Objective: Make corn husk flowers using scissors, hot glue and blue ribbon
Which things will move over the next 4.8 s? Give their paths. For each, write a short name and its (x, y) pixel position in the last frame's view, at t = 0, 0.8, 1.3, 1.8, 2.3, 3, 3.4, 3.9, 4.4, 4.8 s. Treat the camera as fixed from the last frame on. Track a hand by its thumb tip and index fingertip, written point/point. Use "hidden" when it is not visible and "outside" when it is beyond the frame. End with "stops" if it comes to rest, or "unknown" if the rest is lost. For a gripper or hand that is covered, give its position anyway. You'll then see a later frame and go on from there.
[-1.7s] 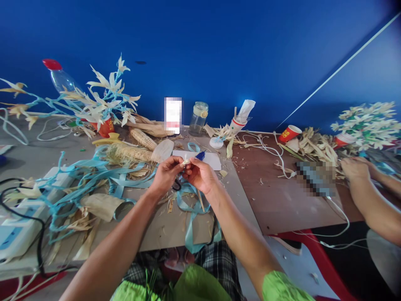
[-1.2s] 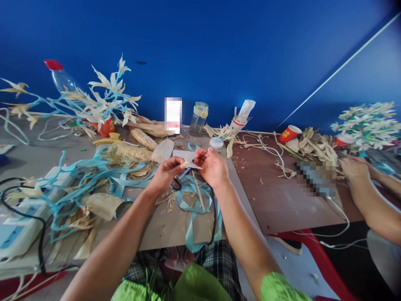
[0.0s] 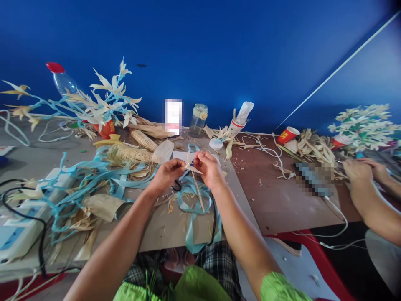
small corn husk flower: (189, 167) (155, 144) (158, 146) (158, 146) (154, 145) (140, 143) (139, 144) (138, 144) (144, 143) (128, 140)
left hand: (187, 169)/(186, 169) (159, 149)/(153, 150) (162, 150)/(157, 151) (162, 151)/(157, 151) (158, 149)/(152, 150) (143, 146)/(140, 149) (142, 147)/(139, 149) (140, 146)/(137, 149) (145, 146)/(141, 149) (132, 143)/(128, 148)
right hand: (199, 154)/(198, 156) (179, 173)/(175, 175) (182, 195)/(183, 196) (172, 203)/(172, 205) (184, 167)/(182, 163) (188, 161)/(186, 158) (187, 161)/(183, 162) (196, 151)/(193, 149) (177, 170)/(174, 169) (168, 185)/(164, 185)

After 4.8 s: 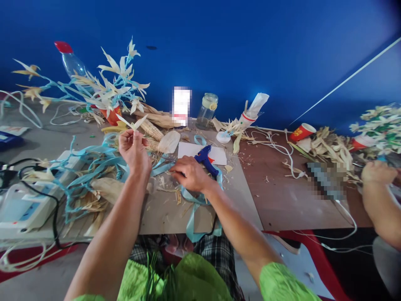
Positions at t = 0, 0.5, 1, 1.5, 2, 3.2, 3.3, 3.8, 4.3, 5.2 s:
small corn husk flower: (134, 126) (133, 126) (140, 128) (152, 131) (157, 131) (146, 130) (147, 130) (169, 137) (174, 140) (151, 135)
large oval corn husk: (169, 142) (169, 142) (169, 142) (169, 142) (169, 142) (167, 138) (168, 137) (187, 131) (187, 143) (207, 137)
blue hot glue gun: (205, 160) (205, 160) (209, 157) (213, 155) (213, 155) (214, 153) (214, 153) (214, 153) (214, 153) hidden
white paper card: (201, 153) (201, 153) (201, 153) (212, 153) (214, 154) (225, 159) stops
left hand: (138, 130)/(134, 135) (136, 129)/(133, 134) (142, 130)/(140, 135) (154, 134)/(151, 137) (159, 136)/(155, 138) (149, 134)/(147, 138) (149, 134)/(148, 138) (171, 142)/(167, 144) (179, 146)/(175, 146) (146, 138)/(146, 136)
right hand: (172, 175)/(168, 174) (184, 162)/(182, 155) (186, 160)/(187, 163) (199, 152)/(197, 148) (192, 153)/(189, 145) (170, 136)/(171, 134) (171, 135)/(172, 132) (191, 143)/(188, 135) (193, 148)/(192, 138) (209, 142)/(210, 142)

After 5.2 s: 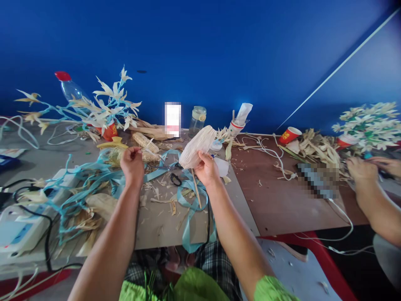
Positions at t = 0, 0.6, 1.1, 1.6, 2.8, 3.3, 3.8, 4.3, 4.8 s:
small corn husk flower: (145, 148) (142, 149) (146, 150) (146, 155) (140, 149) (148, 154) (153, 150) stops
large oval corn husk: (197, 147) (196, 148) (196, 149) (196, 149) (196, 149) (195, 149) (195, 150) (193, 150) (183, 152)
left hand: (141, 152)/(140, 149) (137, 149)/(135, 149) (140, 152)/(141, 149) (142, 158)/(147, 154) (144, 152)/(144, 153) (146, 156)/(147, 156) (135, 153)/(135, 148) (162, 153)/(165, 153) (176, 160)/(173, 162)
right hand: (199, 152)/(200, 152) (199, 152)/(200, 152) (199, 153)/(200, 152) (197, 153)/(199, 151) (197, 154)/(198, 152) (196, 154)/(198, 154) (197, 154)/(198, 153) (194, 155)/(194, 153) (192, 155)/(192, 156)

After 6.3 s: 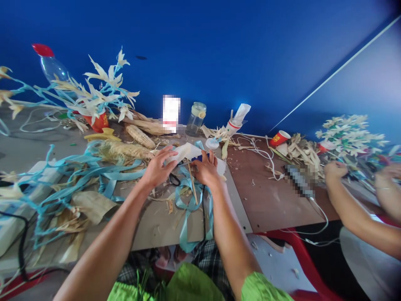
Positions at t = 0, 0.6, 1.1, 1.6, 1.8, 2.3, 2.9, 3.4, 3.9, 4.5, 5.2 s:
large oval corn husk: (182, 153) (183, 153) (179, 153) (176, 152) (195, 152) stops
rectangular corn husk piece: hidden hidden (198, 161) (199, 162) (198, 162) (178, 150) (184, 154) (180, 154) (179, 154) (164, 148) (178, 158)
black-handled scissors: (174, 178) (174, 178) (174, 178) (174, 178) (174, 178) (174, 178) (174, 178) (174, 178) (174, 178) (174, 175) (206, 147)
left hand: (177, 162)/(179, 155) (177, 161)/(180, 156) (177, 161)/(177, 153) (186, 169)/(191, 161) (191, 175)/(193, 158) (177, 156)/(179, 159) (182, 159)/(180, 160) (177, 157)/(175, 160) (172, 154)/(170, 155) (162, 148)/(160, 150) (176, 156)/(173, 159)
right hand: (195, 172)/(192, 166) (199, 162)/(195, 162) (199, 156)/(195, 157) (207, 150)/(208, 148) (205, 150)/(208, 149) (199, 149)/(190, 152) (185, 160)/(182, 159) (180, 161)/(177, 155) (192, 154)/(190, 155) (176, 179)/(174, 177) (209, 151)/(209, 149)

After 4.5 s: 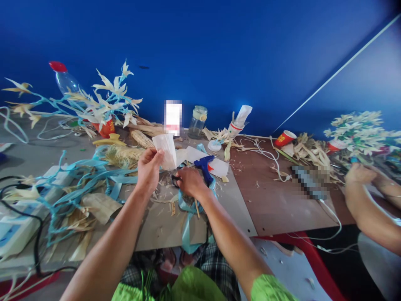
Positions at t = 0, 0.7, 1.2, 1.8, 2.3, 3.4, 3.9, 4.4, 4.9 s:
rectangular corn husk piece: (165, 150) (179, 160) (174, 156) (175, 155) (180, 158) (182, 154) (153, 141) (147, 138) (155, 140)
black-handled scissors: (176, 177) (205, 149) (198, 154) (194, 154) (193, 156) (195, 154) (183, 164) (176, 173) (172, 171)
left hand: (164, 151)/(161, 153) (177, 159)/(174, 161) (173, 156)/(171, 160) (172, 155)/(171, 158) (178, 159)/(176, 161) (177, 159)/(175, 161) (155, 147)/(152, 149) (148, 146)/(145, 147) (157, 149)/(154, 149)
right hand: (178, 181)/(176, 179) (209, 153)/(209, 151) (195, 157)/(198, 156) (185, 159)/(190, 152) (185, 160)/(193, 154) (187, 161)/(195, 152) (180, 170)/(181, 163) (173, 182)/(173, 174) (168, 180)/(169, 171)

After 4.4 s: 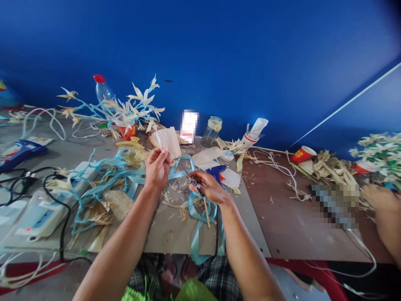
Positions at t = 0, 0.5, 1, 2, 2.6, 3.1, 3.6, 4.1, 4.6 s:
rectangular corn husk piece: (168, 143) (174, 146) (178, 149) (175, 145) (178, 146) (183, 152) (188, 152) (186, 153) hidden
black-handled scissors: (193, 178) (189, 176) (188, 175) (186, 174) (186, 174) (190, 174) (191, 173) (192, 172) (195, 170)
left hand: (169, 150)/(165, 152) (176, 153)/(172, 154) (180, 155)/(176, 153) (178, 154)/(174, 150) (178, 155)/(175, 148) (186, 160)/(184, 149) stops
right hand: (188, 187)/(187, 179) (184, 184)/(184, 176) (183, 183)/(184, 175) (180, 184)/(183, 175) (181, 183)/(183, 176) (184, 180)/(186, 172) (186, 177)/(186, 172) (186, 177)/(188, 172) (190, 173)/(194, 174)

